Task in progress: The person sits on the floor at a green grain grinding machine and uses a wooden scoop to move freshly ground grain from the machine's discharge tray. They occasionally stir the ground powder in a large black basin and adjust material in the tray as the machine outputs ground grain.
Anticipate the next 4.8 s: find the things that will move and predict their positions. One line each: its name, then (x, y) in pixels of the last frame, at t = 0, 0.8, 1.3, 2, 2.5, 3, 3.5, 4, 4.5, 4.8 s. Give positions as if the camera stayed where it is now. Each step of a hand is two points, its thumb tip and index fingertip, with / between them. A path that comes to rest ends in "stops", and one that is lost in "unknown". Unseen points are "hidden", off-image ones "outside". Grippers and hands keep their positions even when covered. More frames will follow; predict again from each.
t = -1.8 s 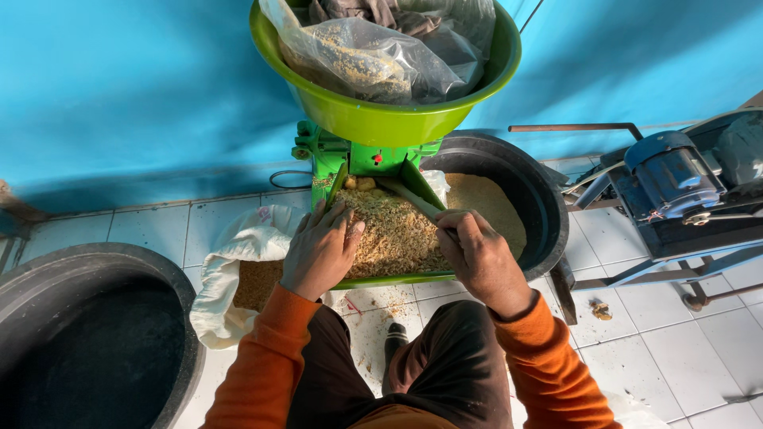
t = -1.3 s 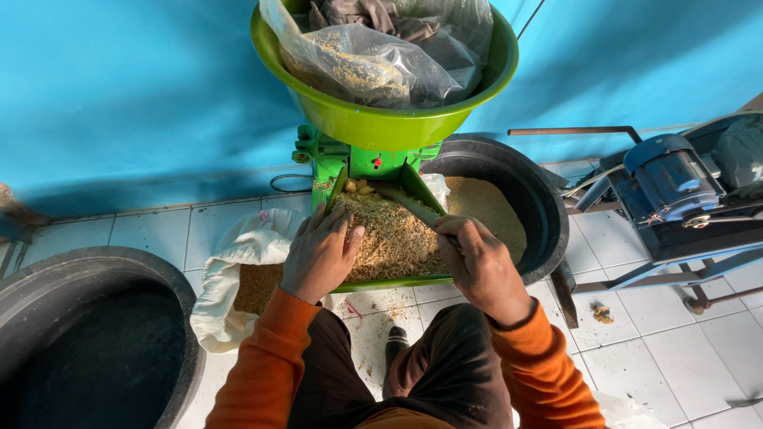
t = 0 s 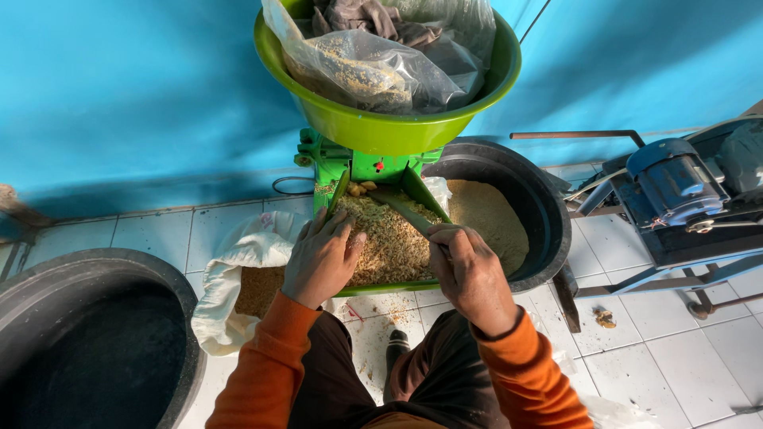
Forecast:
wooden spatula scoop: (414, 217) (414, 214) (436, 217) (410, 217) (406, 212) (410, 202) (397, 207) (453, 216) (433, 211) (413, 212)
right hand: (436, 246)/(443, 240) (440, 245)/(448, 238) (477, 247)/(484, 242) (437, 241)/(444, 233) (435, 234)/(446, 227) (436, 209)/(442, 198) (418, 227)/(424, 221) (508, 234)/(520, 225) (467, 230)/(476, 215) (441, 237)/(448, 232)

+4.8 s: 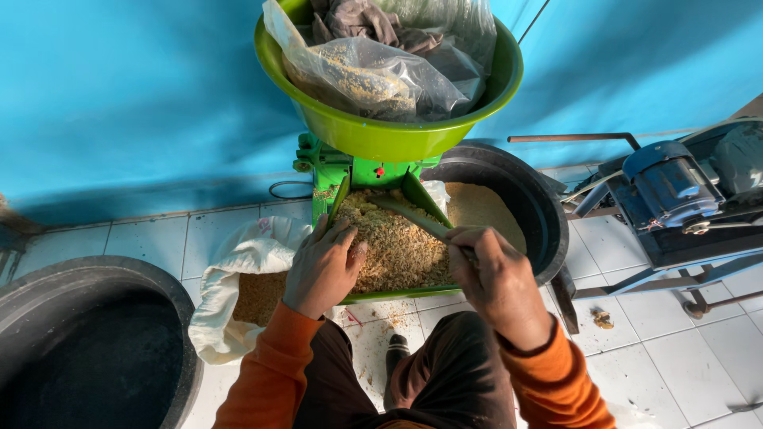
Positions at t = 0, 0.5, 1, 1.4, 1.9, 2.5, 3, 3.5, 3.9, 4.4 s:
wooden spatula scoop: (423, 222) (414, 225) (440, 229) (429, 231) (428, 227) (414, 228) (456, 241) (435, 240) (430, 240) (427, 231)
right hand: (451, 247)/(459, 242) (432, 247)/(437, 245) (474, 248)/(481, 241) (462, 258)/(473, 249) (456, 246)/(464, 239) (432, 262)/(436, 256) (512, 269)/(524, 261) (468, 270)/(476, 266) (452, 269)/(456, 261) (448, 265)/(452, 262)

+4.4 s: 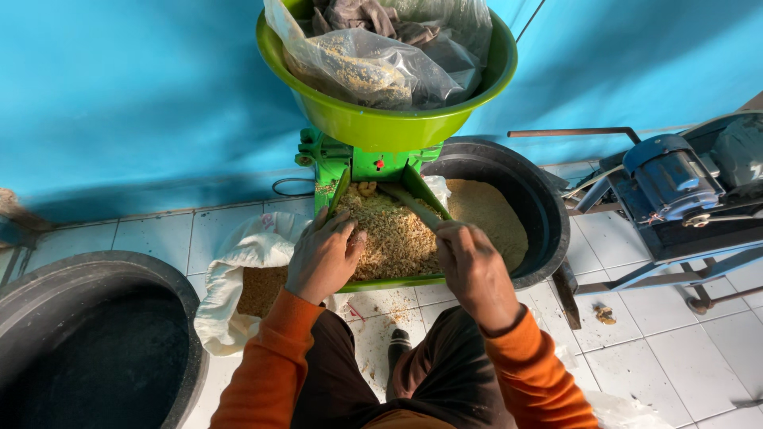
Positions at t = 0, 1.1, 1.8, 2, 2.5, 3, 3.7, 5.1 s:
wooden spatula scoop: (421, 211) (421, 212) (412, 211) (421, 218) (412, 216) (409, 214) (468, 219) (433, 201)
right hand: (442, 243)/(445, 241) (443, 245)/(449, 239) (434, 240)/(439, 238) (444, 237)/(450, 233) (438, 246)/(445, 241) (430, 244)/(434, 237) (523, 234)/(532, 226) (455, 223)/(462, 213)

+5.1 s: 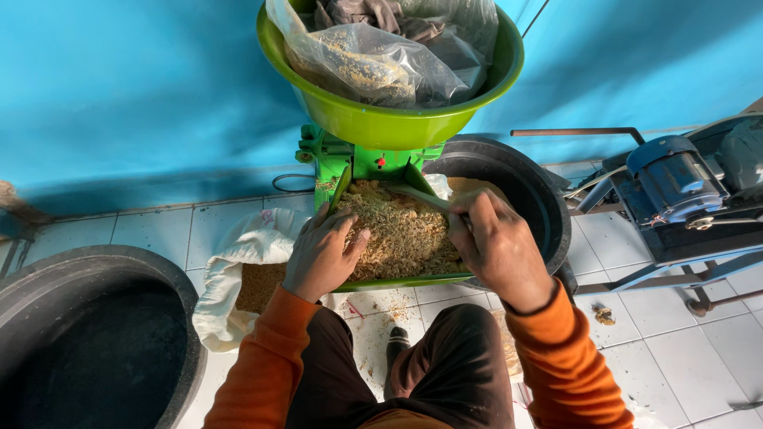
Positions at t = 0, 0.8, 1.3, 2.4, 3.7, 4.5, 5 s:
wooden spatula scoop: (436, 203) (408, 210) (426, 213) (423, 218) (404, 209) (426, 216) (503, 227)
right hand: (458, 225)/(466, 216) (426, 236)/(431, 234) (452, 236)/(455, 234) (436, 247)/(442, 243) (432, 242)/(444, 236) (466, 240)/(476, 232) (611, 271)/(617, 277)

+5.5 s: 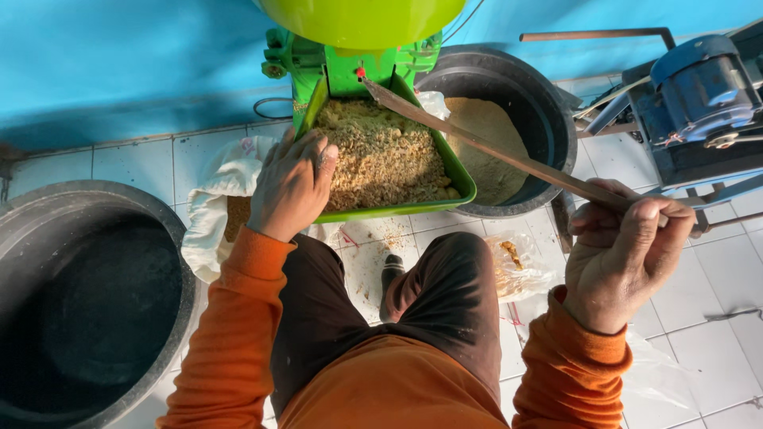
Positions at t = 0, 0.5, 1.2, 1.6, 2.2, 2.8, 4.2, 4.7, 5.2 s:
wooden spatula scoop: (501, 153) (558, 150) (542, 165) (514, 165) (549, 177) (533, 174) hidden (219, 48) (219, 48)
large empty black basin: (79, 304) (79, 304) (79, 304) (79, 304) (79, 304) (79, 304) outside outside outside
left hand: (332, 151)/(324, 140) (352, 125)/(342, 123) (346, 133)/(351, 122) (338, 146)/(337, 118) (357, 151)/(344, 120) (358, 152)/(342, 126) (121, 205)/(113, 211) (30, 227)/(29, 236) outside
right hand: (652, 213)/(636, 215) (717, 242)/(689, 243) (693, 248)/(674, 250) (677, 250)/(652, 254) (633, 256)/(615, 253) (671, 255)/(653, 254) unknown

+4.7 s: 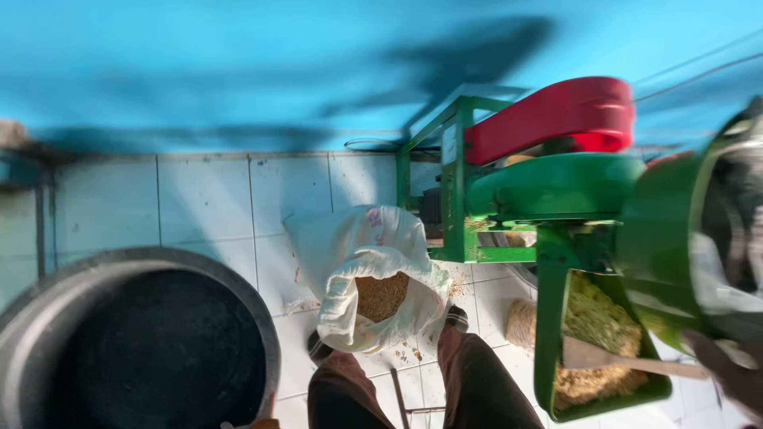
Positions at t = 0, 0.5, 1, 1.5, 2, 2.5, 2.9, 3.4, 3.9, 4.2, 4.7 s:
large empty black basin: (134, 360) (175, 391) (175, 391) (175, 391) hidden hidden hidden hidden hidden hidden hidden
left hand: (278, 369)/(262, 368) (237, 359)/(213, 356) (364, 148)/(355, 145) (427, 133)/(423, 131) (477, 150)/(471, 151) (479, 128)/(482, 121) (458, 135)/(465, 130) (446, 171)/(451, 168) (489, 174)/(496, 169) (483, 176)/(489, 171) (477, 178)/(491, 171)
right hand: (688, 344)/(702, 333) (760, 348)/outside (711, 339)/(743, 341) (714, 357)/(736, 371) (505, 246)/(522, 251) (490, 261)/(496, 263) (500, 271)/(491, 270) (452, 188)/(455, 189) (467, 191)/(472, 195) (472, 181)/(479, 186) (476, 181)/(482, 190)

